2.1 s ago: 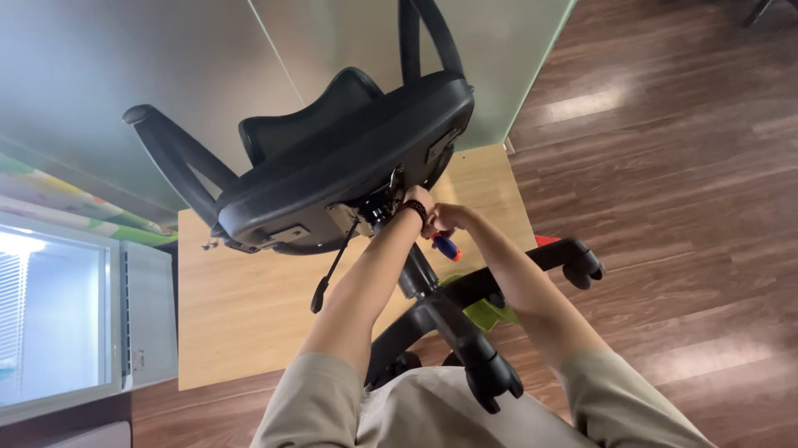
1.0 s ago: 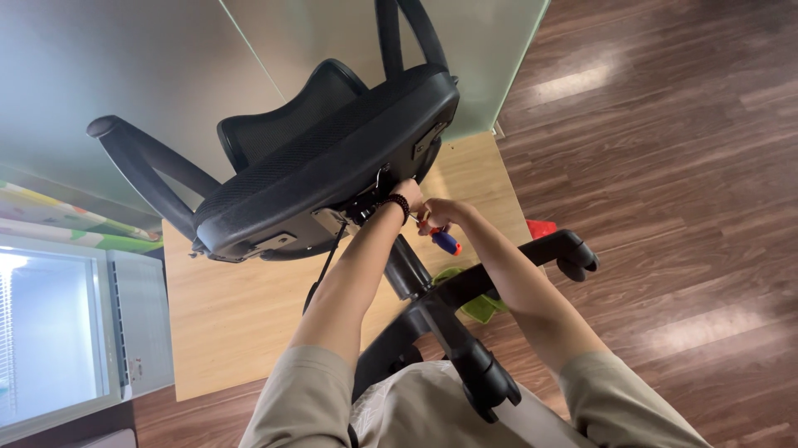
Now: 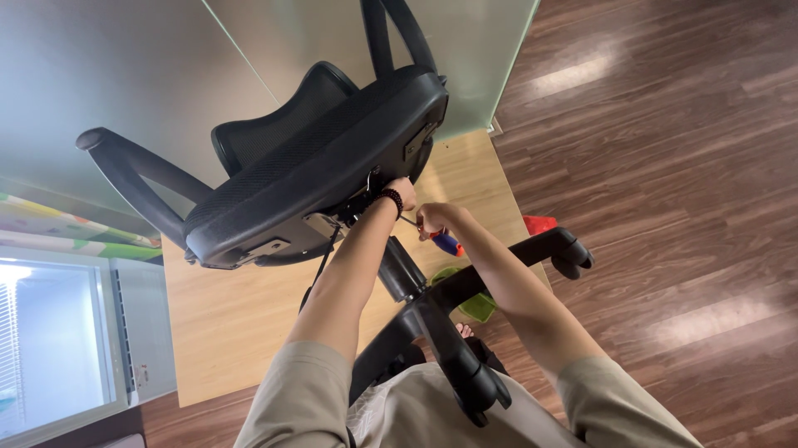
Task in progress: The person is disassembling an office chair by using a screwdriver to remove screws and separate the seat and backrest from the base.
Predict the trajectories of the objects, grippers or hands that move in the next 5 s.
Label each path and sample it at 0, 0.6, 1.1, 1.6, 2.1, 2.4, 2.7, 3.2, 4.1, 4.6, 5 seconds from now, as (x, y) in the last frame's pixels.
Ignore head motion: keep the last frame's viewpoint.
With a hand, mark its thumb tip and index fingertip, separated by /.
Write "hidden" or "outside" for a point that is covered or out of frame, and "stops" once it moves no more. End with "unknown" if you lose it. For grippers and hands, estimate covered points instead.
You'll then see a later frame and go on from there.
blue and orange screwdriver: (438, 236) (430, 238) (412, 235) (404, 238) (402, 241) (397, 236) (394, 232) (395, 231) (390, 264) (387, 253) (414, 242)
black office chair: (348, 190) (345, 190) (335, 196) (329, 195) (330, 194) (330, 193) (328, 193) stops
left hand: (408, 201)/(403, 200) (410, 203)/(405, 201) (368, 192)/(383, 184) (346, 243)/(351, 224) (347, 240)/(351, 225) (348, 239)/(353, 224) (346, 240)/(351, 224) (370, 233)/(370, 225) (377, 196)/(377, 199) (375, 195)/(379, 198) (373, 197)/(374, 193)
right hand: (421, 241)/(422, 232) (412, 240)/(414, 228) (397, 231)/(397, 224) (389, 232)/(390, 227) (387, 235)/(388, 230) (384, 233)/(388, 228) (382, 230)/(386, 225) (381, 221)/(378, 214) (388, 225)/(387, 206) (386, 240)/(381, 213) (401, 236)/(400, 211)

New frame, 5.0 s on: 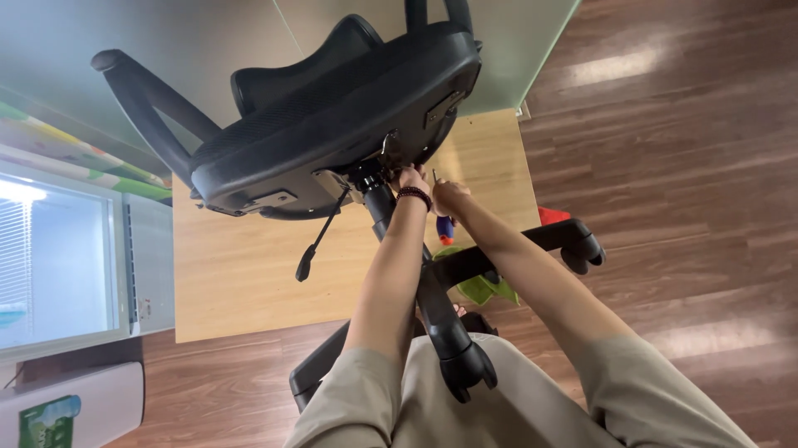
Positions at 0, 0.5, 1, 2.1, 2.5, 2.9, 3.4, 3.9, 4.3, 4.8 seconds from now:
blue and orange screwdriver: (444, 217) (445, 221) (477, 210) hidden hidden hidden hidden hidden hidden hidden
black office chair: (359, 154) (359, 161) (362, 156) (364, 181) (368, 182) (374, 182) (372, 177) stops
left hand: (407, 167)/(409, 163) (410, 173)/(411, 173) (393, 173)/(397, 175) (375, 200)/(391, 194) (371, 223)/(389, 208) (374, 216)/(391, 194) (377, 217)/(403, 196) (377, 213)/(390, 197) (371, 212)/(386, 189) (366, 211)/(386, 192)
right hand: (432, 208)/(434, 184) (431, 212)/(444, 200) (441, 206)/(446, 209) (392, 244)/(397, 237) (425, 272)/(430, 258) (461, 314)/(467, 290) (487, 304)/(496, 273) (380, 222)/(405, 199) (386, 216)/(412, 195) (386, 207)/(404, 195)

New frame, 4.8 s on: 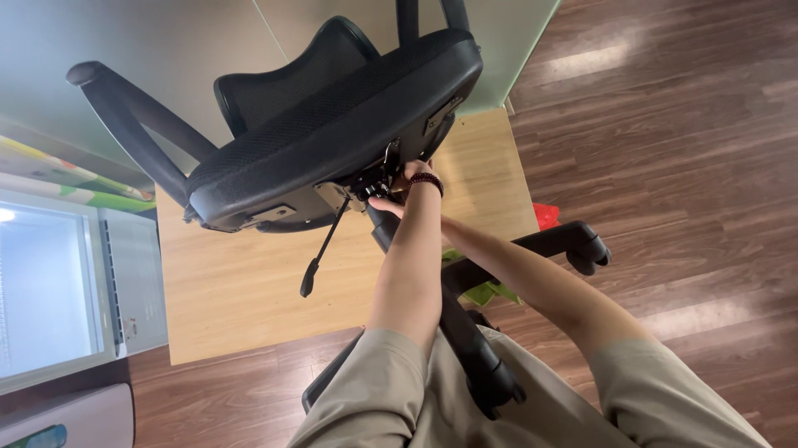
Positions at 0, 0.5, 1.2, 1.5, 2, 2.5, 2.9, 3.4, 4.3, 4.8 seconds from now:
blue and orange screwdriver: hidden hidden hidden hidden hidden hidden (416, 229) (426, 222) (424, 185) (429, 183)
black office chair: (360, 165) (358, 164) (355, 169) (358, 168) (356, 173) (357, 166) (346, 171) (346, 173) (336, 160) (341, 156)
left hand: (355, 205)/(374, 185) (362, 212)/(388, 194) (365, 211)/(378, 189) (363, 195)/(385, 174) (391, 138)/(410, 141) (445, 143)/(450, 156) (489, 131)/(484, 155) (203, 264)/(217, 261) (213, 226)/(210, 228) (201, 236)/(200, 240)
right hand: (375, 201)/(392, 188) (372, 194)/(385, 202) (368, 201)/(391, 187) (371, 210)/(392, 187) (372, 222)/(407, 184) (374, 210)/(399, 206) (359, 213)/(383, 214) (377, 205)/(396, 212) (409, 188)/(418, 194) (414, 183)/(424, 195)

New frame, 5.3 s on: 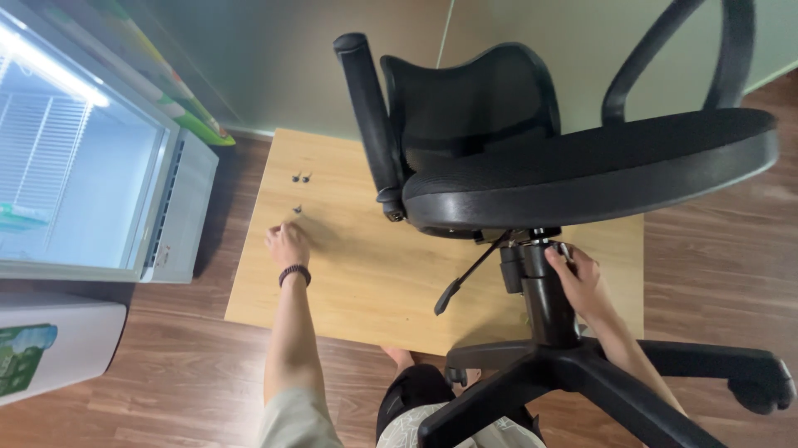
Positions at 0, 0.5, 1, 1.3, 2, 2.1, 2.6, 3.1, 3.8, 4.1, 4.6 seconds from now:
blue and orange screwdriver: (570, 261) (569, 259) (587, 276) (577, 277) (578, 277) (580, 280) (596, 285) (582, 268) (575, 254) (567, 257) (568, 259)
black office chair: (535, 202) (549, 205) (558, 221) (561, 226) (562, 221) (560, 221) (560, 221) (557, 228) (552, 224) (554, 223) (546, 221)
left hand: (296, 231)/(290, 225) (297, 238)/(290, 235) (301, 245)/(293, 241) (305, 256)/(295, 242) (306, 253)/(294, 245) (304, 250)/(296, 241) (317, 179)/(318, 159) (586, 204)/(595, 142) (591, 214)/(612, 138) (594, 216)/(611, 139) (562, 213)/(613, 147)
right hand: (551, 252)/(554, 266) (551, 249)/(562, 245) (583, 263)/(569, 257) (569, 270)/(557, 266) (560, 266)/(558, 263) (561, 283)/(558, 264) (564, 276)/(564, 239) (562, 263)/(576, 215) (560, 251)/(568, 224) (553, 250)/(557, 222) (553, 248)/(557, 218)

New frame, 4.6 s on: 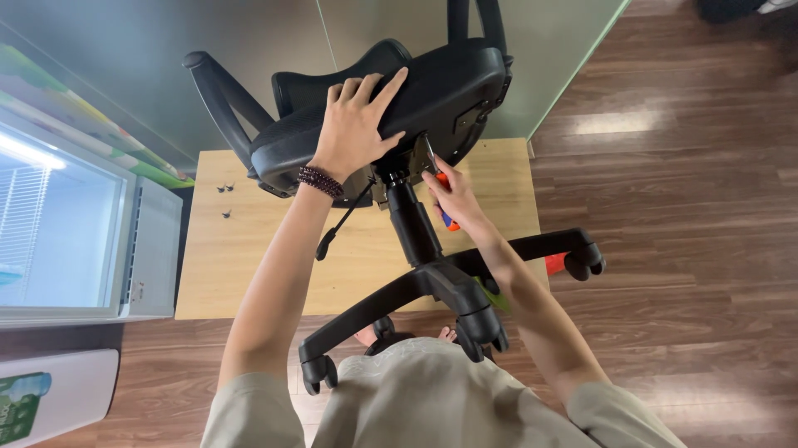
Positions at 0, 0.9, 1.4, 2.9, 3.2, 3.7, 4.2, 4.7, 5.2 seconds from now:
right hand: (423, 175)/(428, 152) (444, 183)/(441, 162) (445, 177)/(440, 205) (437, 190)/(433, 194) (430, 184)/(444, 191) (441, 190)/(433, 196) (431, 186)/(437, 205) (437, 191)/(431, 197) (432, 186)/(436, 199)

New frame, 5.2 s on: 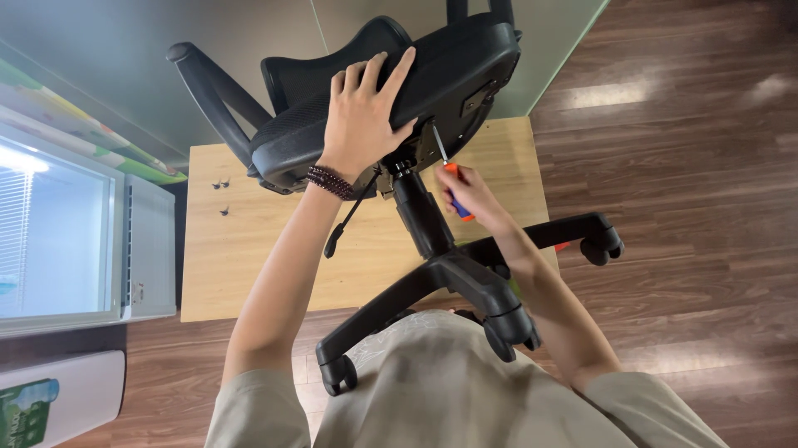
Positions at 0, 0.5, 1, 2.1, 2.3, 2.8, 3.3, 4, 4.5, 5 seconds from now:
left hand: (411, 121)/(409, 47) (412, 120)/(411, 45) (414, 120)/(411, 46) (412, 120)/(411, 45) (412, 118)/(411, 45) (409, 122)/(413, 47) (398, 124)/(418, 48) stops
right hand: (437, 170)/(442, 184) (440, 175)/(454, 176) (451, 161)/(442, 183) (446, 174)/(464, 176) (442, 171)/(458, 170) (443, 172)/(440, 175) (437, 171)/(448, 173) (448, 175)/(428, 194) (446, 179)/(437, 183) (458, 176)/(449, 185)

